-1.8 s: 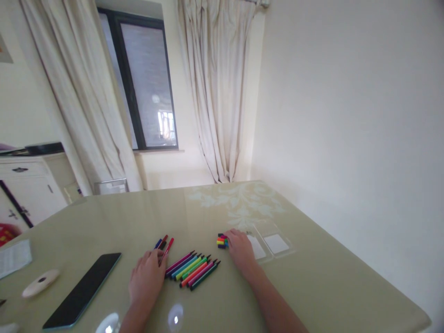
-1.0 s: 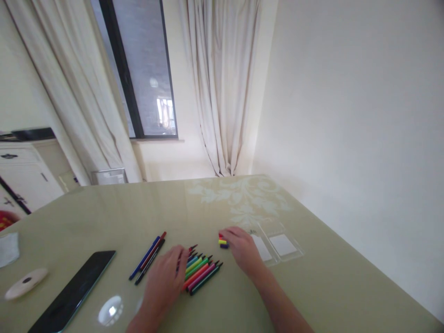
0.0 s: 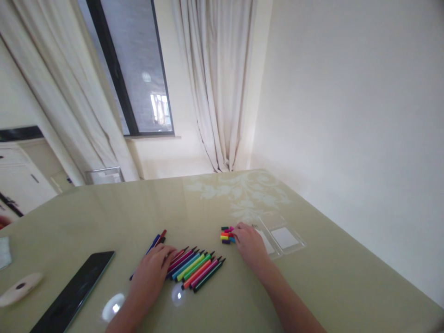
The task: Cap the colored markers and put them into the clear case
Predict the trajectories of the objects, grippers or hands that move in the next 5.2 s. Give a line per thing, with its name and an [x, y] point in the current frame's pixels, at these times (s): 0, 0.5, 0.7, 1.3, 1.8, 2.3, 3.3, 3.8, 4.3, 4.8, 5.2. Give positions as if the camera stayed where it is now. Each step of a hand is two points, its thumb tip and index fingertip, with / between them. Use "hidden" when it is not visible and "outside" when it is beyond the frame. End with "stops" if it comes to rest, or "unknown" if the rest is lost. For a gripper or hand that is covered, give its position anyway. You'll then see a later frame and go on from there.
dark blue marker: [151, 248] [151, 248] [151, 248] [151, 248] [151, 248] [151, 248] [151, 248] [151, 248] [151, 248] [157, 247] [163, 250]
black marker: [155, 257] [158, 249] [159, 249] [192, 258] [161, 240] [168, 252] stops
brown marker: [161, 238] [161, 238] [161, 238] [161, 238] [161, 238] [154, 248] [187, 263] [162, 253] [163, 269] stops
red marker: [177, 256] [167, 271] stops
black marker cap: hidden [164, 240] [168, 239] [203, 252] [236, 222] [216, 232] [206, 231] stops
brown marker cap: [164, 233] [164, 233] [164, 233] [164, 233] [164, 233] [162, 235] [207, 232] [228, 230] [220, 232] [211, 234] [211, 236]
dark blue marker cap: [157, 238] [157, 238] [157, 238] [157, 238] [157, 238] [157, 238] [157, 238] [161, 236] [164, 235] [167, 234] [217, 237]
left hand: [172, 251]/[175, 254] [157, 250]/[156, 253] [160, 248]/[158, 250] [192, 258]/[197, 258] [160, 243]/[162, 247] [156, 246]/[154, 246] [192, 257]/[193, 261] [169, 247]/[170, 246] [163, 246]/[164, 248] [160, 245]/[162, 244] [174, 252]/[177, 253]
right hand: [235, 234]/[231, 237] [227, 237]/[224, 241] [220, 243]/[216, 245] [209, 254]/[203, 252] [237, 226]/[232, 225] [226, 235]/[217, 229] [207, 252]/[199, 249] [231, 231]/[225, 229] [227, 237]/[216, 230] [216, 238]/[211, 229] [220, 237]/[215, 236]

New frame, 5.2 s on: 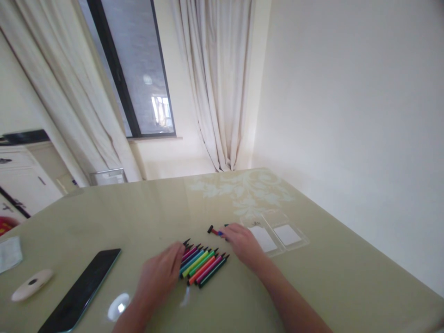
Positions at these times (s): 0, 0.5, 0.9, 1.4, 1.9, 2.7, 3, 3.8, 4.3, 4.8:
clear plastic case: [275, 235] [275, 235] [275, 235] [275, 235] [266, 235] [263, 237] [268, 234] stops
dark blue marker: [169, 243] [174, 246] [159, 249] stops
dark green marker: [214, 271] [214, 271] [214, 271] [214, 271] [214, 271] [214, 271] [214, 271] [203, 274] [201, 262] [194, 255]
left hand: [178, 250]/[181, 251] [180, 249]/[181, 243] [210, 267]/[209, 242] [205, 268]/[197, 239] [205, 265]/[209, 248] [195, 262]/[201, 247] [196, 262]/[200, 254] [204, 266]/[203, 267] [201, 258]/[203, 253] [198, 254]/[201, 247]
right hand: [224, 235]/[218, 234] [224, 232]/[220, 232] [235, 220]/[233, 218] [257, 224]/[259, 223] [250, 224]/[253, 226] [247, 224]/[249, 227] [256, 221]/[258, 224] [223, 228]/[222, 230] [221, 231]/[214, 228] [216, 238]/[208, 236]

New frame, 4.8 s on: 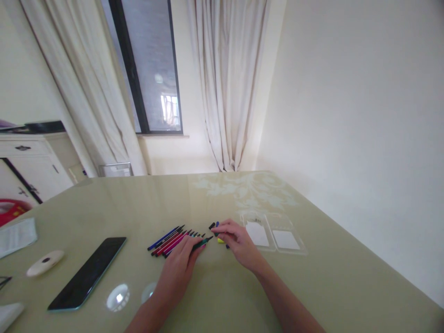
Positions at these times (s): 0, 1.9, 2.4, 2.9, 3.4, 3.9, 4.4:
dark green marker: [200, 244] [211, 270] [212, 271] [211, 270] [206, 274] stops
left hand: [200, 248]/[203, 242] [213, 273]/[213, 270] [212, 273]/[213, 268] [212, 271]/[212, 265] [187, 242]/[189, 244] [185, 246]/[185, 250] [187, 242]/[187, 242]

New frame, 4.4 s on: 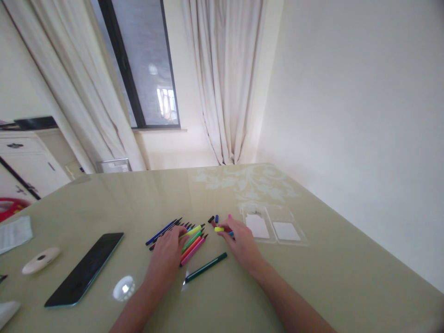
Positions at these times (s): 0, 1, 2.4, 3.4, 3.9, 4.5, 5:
brown marker: [166, 237] [166, 237] [169, 232] [193, 233] [204, 238] [206, 254] [205, 261]
yellow-green marker: [191, 232] [206, 242] [205, 265] stops
brown marker cap: [214, 224] [214, 224] [214, 229] [219, 227] [217, 235] hidden hidden
yellow-green marker cap: [219, 229] [214, 240] hidden hidden hidden hidden hidden
left hand: [186, 236]/[187, 236] [200, 243]/[204, 243] [163, 231]/[165, 233] [187, 234]/[192, 234] [194, 240]/[200, 239] [204, 256]/[206, 258] [168, 228]/[171, 227]
right hand: [219, 230]/[219, 229] [215, 238]/[215, 239] [212, 238]/[213, 235] [217, 229]/[216, 228] [214, 236]/[211, 235] [214, 232]/[212, 229] [211, 219]/[211, 220]

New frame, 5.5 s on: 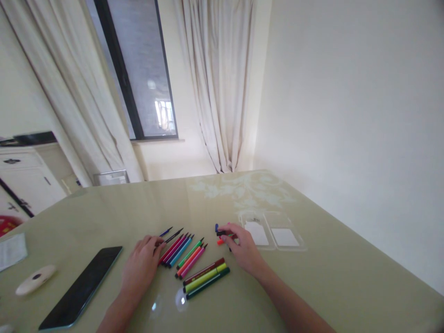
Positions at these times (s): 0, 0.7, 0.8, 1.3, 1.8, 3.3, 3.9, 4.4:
dark blue marker: [164, 233] [164, 233] [164, 233] [164, 233] [164, 233] [164, 233] [183, 237] [203, 244]
black marker: [171, 238] [198, 242] [198, 243] [202, 246] [204, 248] [204, 261] stops
black marker cap: [221, 232] [218, 236] [218, 235] [216, 241] [217, 245] hidden hidden hidden
dark blue marker cap: [216, 227] [216, 227] [216, 227] [216, 227] [216, 227] [217, 229] [224, 232] [229, 224]
left hand: [165, 242]/[165, 244] [189, 247]/[194, 245] [190, 248]/[194, 246] [194, 252]/[199, 249] [197, 254]/[201, 251] [196, 255]/[197, 258] [176, 240]/[179, 238] [192, 250]/[195, 248]
right hand: [222, 236]/[218, 232] [220, 237]/[217, 236] [220, 237]/[217, 236] [219, 241]/[216, 239] [219, 243]/[216, 243] [220, 230]/[216, 230] [223, 235]/[220, 232] [228, 227]/[227, 223]

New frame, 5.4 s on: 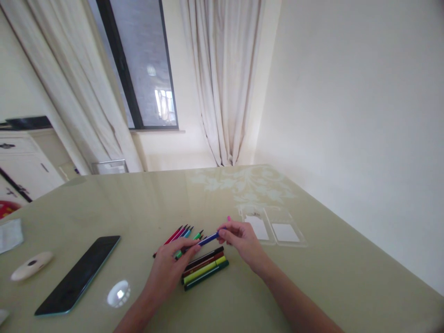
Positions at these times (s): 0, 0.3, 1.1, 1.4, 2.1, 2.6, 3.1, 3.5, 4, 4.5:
dark blue marker: [207, 240] [209, 249] [205, 254] stops
orange marker: [191, 249] [191, 249] [189, 241] [194, 244] [204, 248] [202, 261] stops
magenta marker: [180, 232] [180, 232] [180, 232] [180, 232] [180, 232] [180, 232] [180, 232] [173, 236] [173, 231] [193, 242]
pink marker: [196, 248] [196, 248] [196, 248] [196, 248] [196, 248] [190, 241] [188, 246] stops
orange marker cap: [220, 234] [220, 234] [217, 233] [215, 235] [211, 244] hidden hidden hidden hidden hidden
left hand: [199, 244]/[200, 246] [193, 246]/[194, 248] [191, 241]/[192, 241] [196, 244]/[198, 244] [203, 249]/[205, 247] [197, 248]/[200, 247] [185, 243]/[188, 246] [163, 234]/[166, 236] [169, 233]/[170, 233] [187, 240]/[191, 239]
right hand: [218, 231]/[217, 234] [221, 238]/[219, 239] [219, 233]/[218, 234] [216, 234]/[214, 235] [215, 240]/[210, 243] [225, 226]/[221, 225] [222, 231]/[221, 233] [221, 229]/[220, 230] [220, 227]/[217, 228] [217, 230]/[212, 233]

